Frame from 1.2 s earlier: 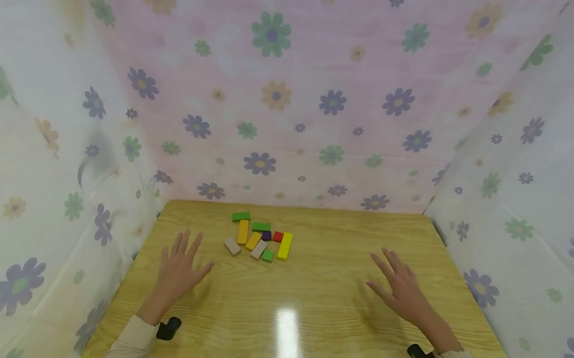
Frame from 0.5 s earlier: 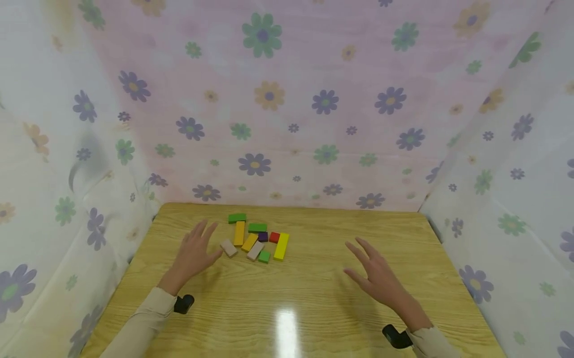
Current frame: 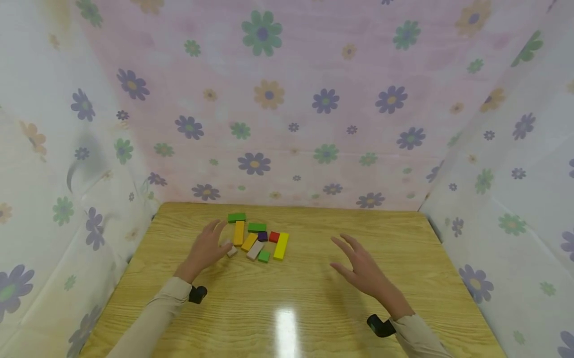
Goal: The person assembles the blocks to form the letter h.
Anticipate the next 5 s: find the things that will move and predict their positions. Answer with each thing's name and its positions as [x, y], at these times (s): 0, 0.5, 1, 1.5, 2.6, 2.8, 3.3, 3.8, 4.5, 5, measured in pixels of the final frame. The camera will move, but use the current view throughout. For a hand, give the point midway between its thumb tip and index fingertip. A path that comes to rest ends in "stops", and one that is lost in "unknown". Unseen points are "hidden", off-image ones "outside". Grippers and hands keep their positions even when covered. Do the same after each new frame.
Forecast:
long orange block: [239, 233] [239, 233] [239, 233] [241, 231] [233, 227] [229, 228] [218, 237] [206, 250] [195, 279] [194, 292]
left hand: [233, 233] [241, 231] [246, 232] [248, 233] [239, 231] [235, 233] [225, 242] [215, 255] [202, 285] [200, 297]
right hand: [337, 252] [322, 247] [308, 248] [293, 249] [285, 242] [285, 242] [280, 245] [279, 247] stops

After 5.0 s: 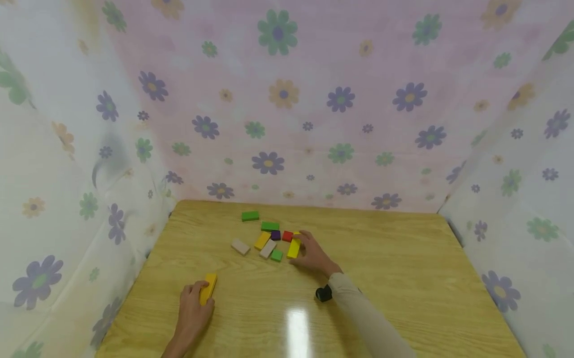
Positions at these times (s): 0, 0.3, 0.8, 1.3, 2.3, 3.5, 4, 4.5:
long yellow block: [294, 247] [294, 246] [294, 247] [295, 248] [298, 251] [281, 248] [264, 246] [253, 247]
right hand: [296, 250] [296, 250] [295, 250] [297, 251] [300, 254] [282, 250] [266, 249] [254, 250]

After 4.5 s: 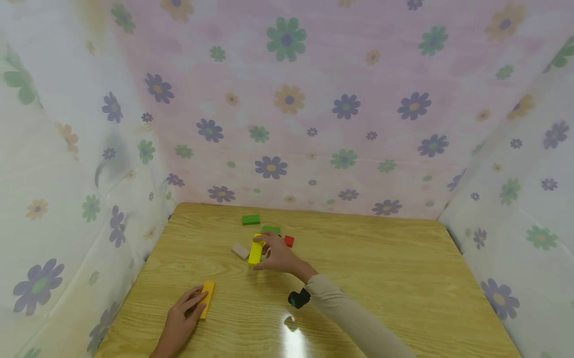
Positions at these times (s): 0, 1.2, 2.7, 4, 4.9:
long yellow block: [256, 252] [233, 254] [216, 267] stops
left hand: [211, 300] [211, 300] [211, 299] [216, 287] [217, 287]
right hand: [256, 254] [234, 258] [217, 271] [218, 270] [238, 256]

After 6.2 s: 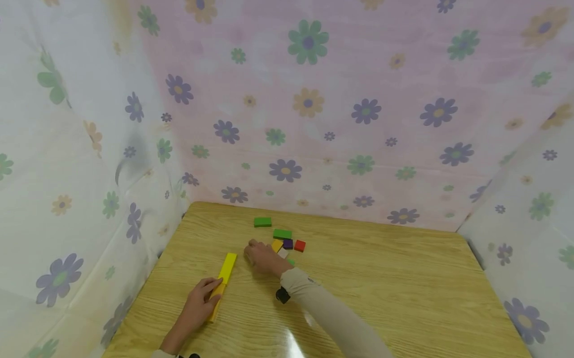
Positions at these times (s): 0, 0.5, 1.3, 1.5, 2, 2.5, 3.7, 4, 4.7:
plain wooden block: [248, 254] [250, 254] [252, 253] [251, 251] [246, 247] [241, 244] [234, 247] stops
right hand: [253, 258] [254, 259] [253, 253] [253, 249] [249, 246] [242, 244] [237, 248] stops

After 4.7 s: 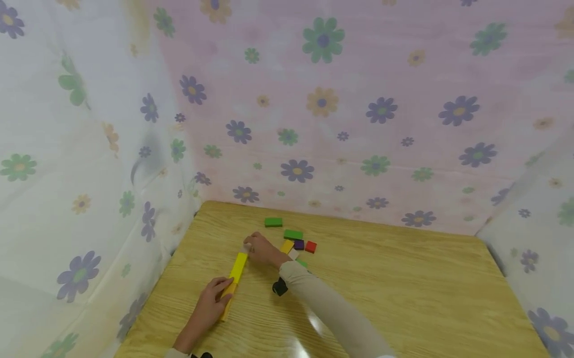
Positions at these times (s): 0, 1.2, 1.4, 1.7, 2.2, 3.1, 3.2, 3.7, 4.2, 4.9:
right hand: [251, 249] [272, 247] [275, 248] [281, 252] [293, 261] [292, 263] [292, 263] [293, 264] [293, 261] [286, 253]

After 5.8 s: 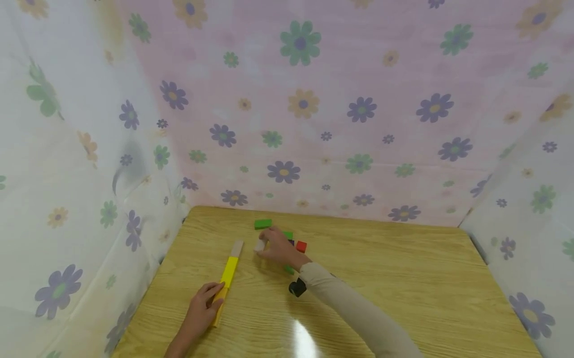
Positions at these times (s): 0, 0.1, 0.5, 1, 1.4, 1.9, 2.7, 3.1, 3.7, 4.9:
plain wooden block: [260, 246] [258, 245] [252, 241] [246, 238] [243, 235] stops
right hand: [262, 248] [261, 247] [255, 243] [250, 239] [248, 235] [244, 233] [243, 237] [244, 235] [243, 239] [263, 224]

